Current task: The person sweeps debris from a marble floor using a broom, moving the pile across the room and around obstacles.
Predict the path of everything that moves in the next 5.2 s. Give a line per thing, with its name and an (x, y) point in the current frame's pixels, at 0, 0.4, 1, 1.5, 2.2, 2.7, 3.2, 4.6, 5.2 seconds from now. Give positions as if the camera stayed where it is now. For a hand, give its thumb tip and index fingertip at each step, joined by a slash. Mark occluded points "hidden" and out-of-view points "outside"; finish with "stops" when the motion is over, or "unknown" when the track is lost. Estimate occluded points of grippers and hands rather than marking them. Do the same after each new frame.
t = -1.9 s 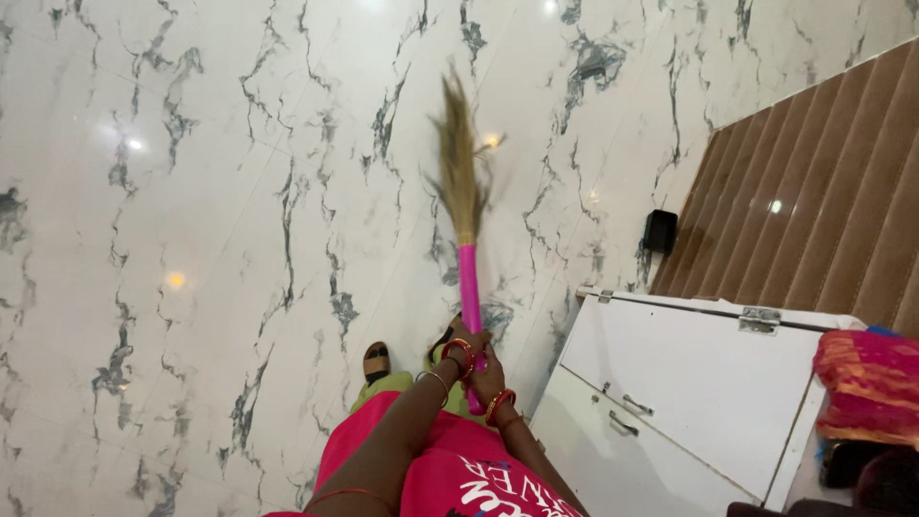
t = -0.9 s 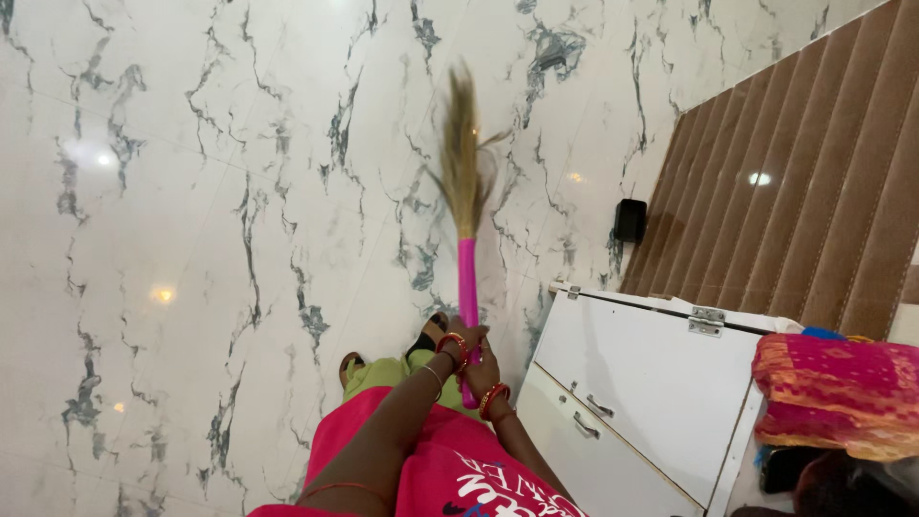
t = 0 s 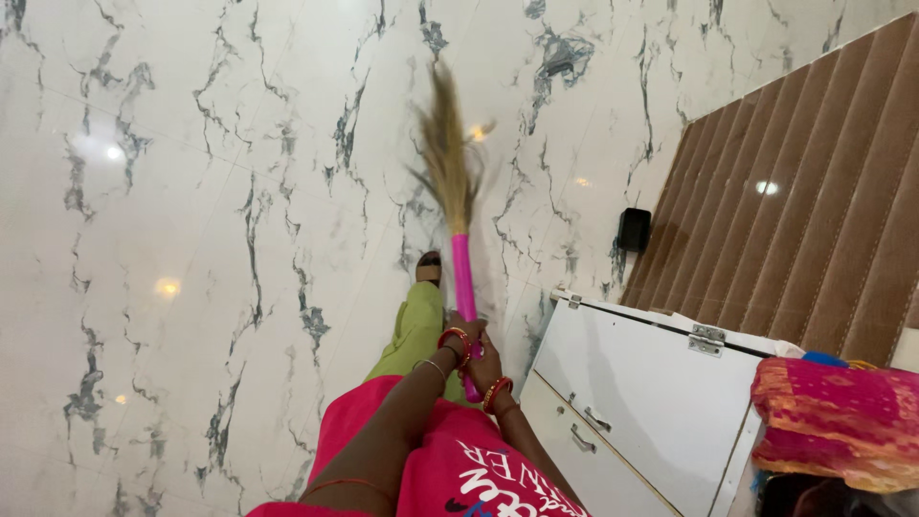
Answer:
grass broom with pink handle: (459, 236) (503, 250) (499, 176) (466, 185) (532, 159) (454, 117) (575, 102) (574, 53) (599, 48)
left hand: (484, 320)/(467, 319) (517, 311)/(507, 322) (514, 262)/(490, 261) (492, 247)/(480, 265) (534, 229)/(512, 233) (500, 183)/(479, 196) (584, 166)/(562, 179) (602, 120)/(575, 135) (619, 103)/(599, 122)
right hand: (462, 358)/(479, 324) (487, 325)/(499, 304) (487, 292)/(505, 265) (475, 271)/(483, 253) (504, 240)/(521, 222) (491, 220)/(497, 192) (560, 179)/(574, 167) (590, 141)/(599, 121) (606, 105)/(614, 101)

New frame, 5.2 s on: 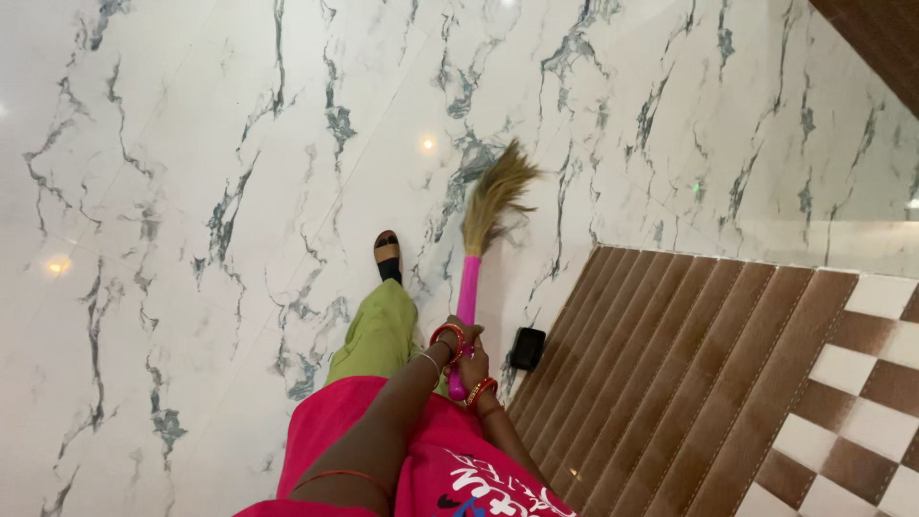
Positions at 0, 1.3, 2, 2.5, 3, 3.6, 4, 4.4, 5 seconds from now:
grass broom with pink handle: (472, 257) (430, 162) (480, 177) (564, 179) (532, 175) (606, 199) (568, 153) (624, 139) (589, 80)
left hand: (481, 326)/(464, 331) (452, 243)/(432, 251) (492, 244)/(477, 254) (547, 251)/(523, 250) (536, 247)/(518, 254) (588, 260)/(562, 265) (571, 230)/(548, 237) (611, 212)/(586, 215) (595, 162)/(572, 172)
right hand: (460, 339)/(476, 322) (430, 277)/(443, 243) (466, 268)/(482, 244) (516, 264)/(539, 250) (518, 269)/(530, 249) (563, 260)/(575, 253) (556, 252)/(565, 234) (584, 227)/(602, 212) (581, 188)/(590, 165)

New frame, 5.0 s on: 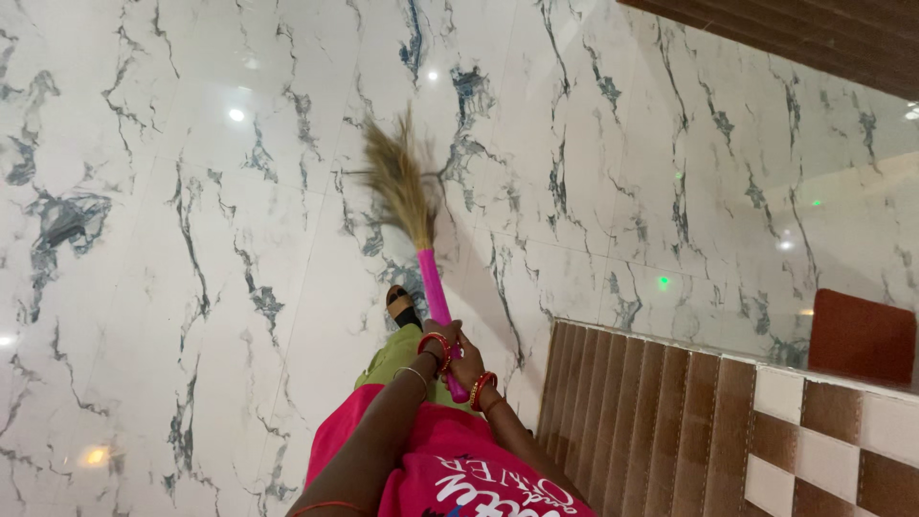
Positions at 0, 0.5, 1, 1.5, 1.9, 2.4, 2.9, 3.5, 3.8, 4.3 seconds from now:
grass broom with pink handle: (425, 251) (445, 242) (408, 171) (406, 179) (403, 115) (417, 119) (413, 69) (372, 119) (353, 75) (323, 127)
left hand: (458, 322)/(445, 332) (467, 300)/(458, 314) (443, 247)/(428, 257) (446, 229)/(438, 244) (448, 180)/(437, 194) (457, 166)/(449, 185) (456, 133)/(435, 150) (434, 143)/(430, 163) (424, 116)/(411, 146) (392, 124)/(404, 144)
right hand: (445, 361)/(454, 327) (446, 326)/(457, 307) (423, 286)/(437, 252) (427, 260)/(438, 237) (439, 218)/(445, 185) (444, 202)/(454, 174) (443, 166)/(453, 135) (445, 179)/(436, 157) (433, 153)/(425, 126) (400, 147)/(390, 143)

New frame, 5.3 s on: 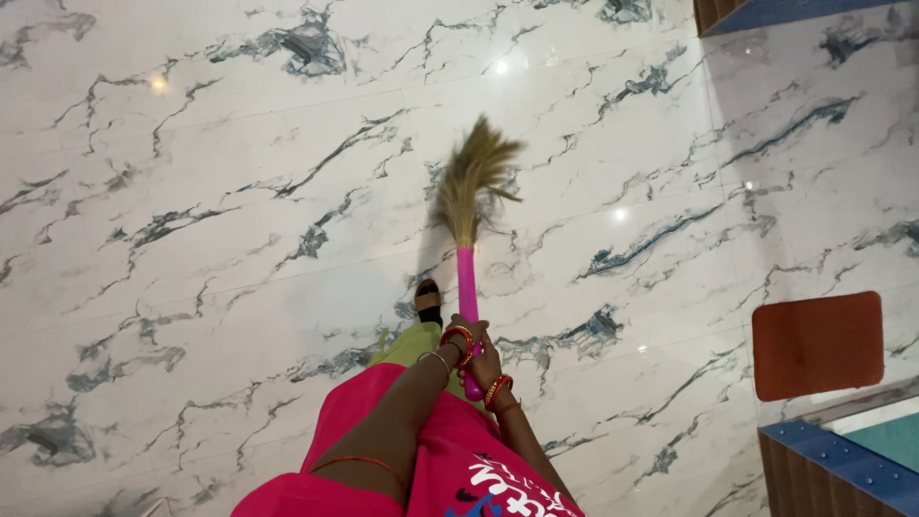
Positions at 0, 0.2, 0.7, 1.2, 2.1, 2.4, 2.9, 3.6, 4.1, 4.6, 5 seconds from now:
grass broom with pink handle: (465, 248) (489, 226) (521, 264) (569, 215) (575, 200) (610, 225) (572, 203) (592, 190) (631, 157) (554, 167) (602, 156)
left hand: (486, 324)/(468, 329) (501, 312)/(477, 312) (534, 332)/(515, 335) (584, 297)/(559, 296) (601, 282)/(568, 284) (622, 293)/(593, 300) (599, 282)/(570, 287) (619, 256)/(602, 269) (637, 235)/(607, 237) (599, 234)/(581, 248) (624, 234)/(592, 238)
right hand: (466, 356)/(477, 327) (476, 348)/(498, 318) (506, 351)/(520, 332) (562, 335)/(581, 299) (591, 327)/(603, 286) (603, 319)/(615, 293) (594, 322)/(600, 285) (607, 283)/(614, 259) (617, 264)/(635, 240) (593, 271)/(592, 241) (604, 266)/(615, 237)

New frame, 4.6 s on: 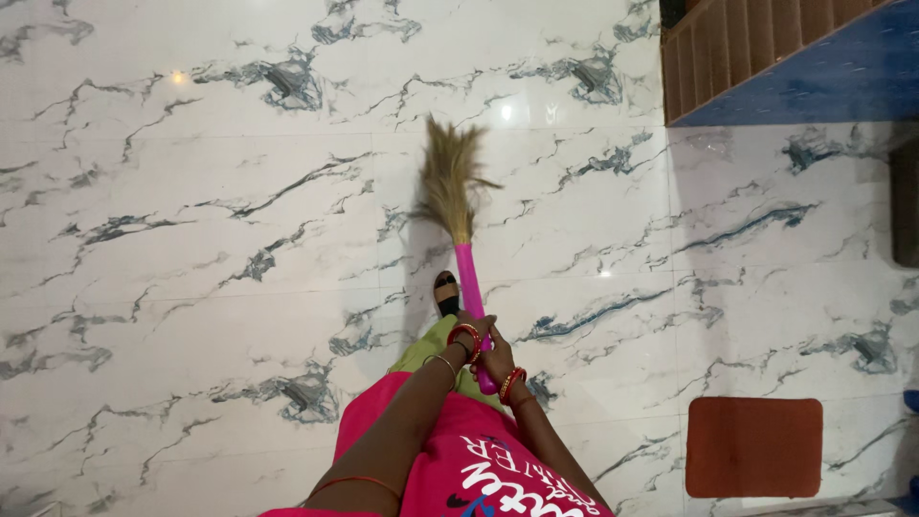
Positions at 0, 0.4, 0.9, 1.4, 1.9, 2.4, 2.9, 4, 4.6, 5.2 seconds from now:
grass broom with pink handle: (462, 244) (509, 242) (458, 232) (506, 217) (457, 189) (504, 193) (481, 144) (597, 141) (552, 124) (584, 114)
left hand: (494, 316)/(481, 326) (519, 321)/(495, 317) (490, 304)/(470, 311) (514, 286)/(491, 288) (485, 261)/(470, 271) (522, 257)/(509, 268) (517, 221)/(496, 232) (579, 244)/(566, 226) (583, 215)/(562, 211) (608, 202)/(593, 201)
right hand: (479, 354)/(489, 321) (490, 351)/(510, 322) (474, 340)/(485, 308) (487, 312)/(507, 287) (472, 294)/(485, 265) (500, 274)/(511, 261) (508, 252)/(518, 223) (566, 200)/(569, 204) (547, 180)/(550, 182) (570, 175)/(574, 177)

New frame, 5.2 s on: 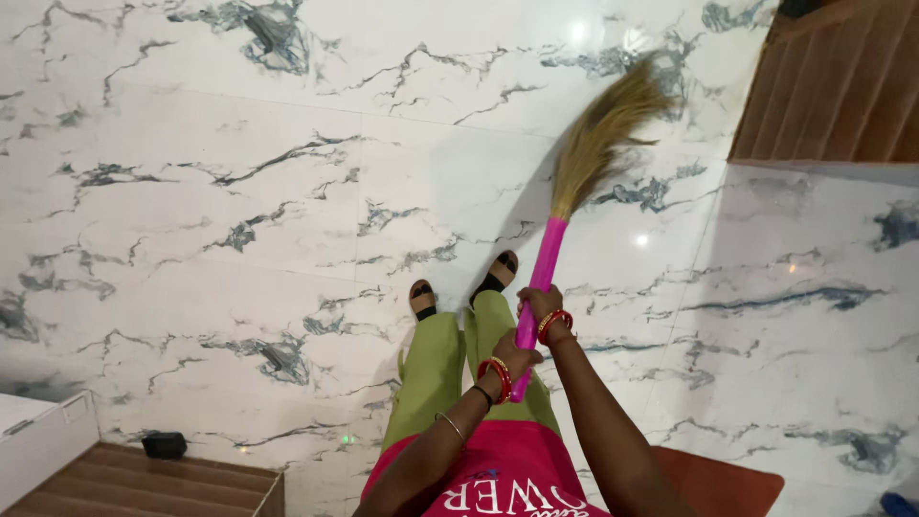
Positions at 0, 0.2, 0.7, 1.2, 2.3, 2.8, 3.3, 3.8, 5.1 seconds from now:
grass broom with pink handle: (557, 220) (489, 226) (554, 176) (448, 114) outside outside outside outside outside
left hand: (540, 357)/(531, 339) (527, 354)/(515, 342) (555, 322)/(542, 301) (508, 256)/(495, 244) (609, 171)/(594, 155) (625, 120)/(619, 123) (655, 108)/(634, 96) (633, 73)/(605, 78) (671, 19)/(658, 14)
right hand: (519, 292)/(527, 291) (488, 301)/(493, 296) (520, 264)/(528, 260) (468, 217)/(476, 200) (565, 109)/(576, 98) (562, 92)/(566, 85) (601, 53)/(607, 48) (544, 53)/(545, 42) outside

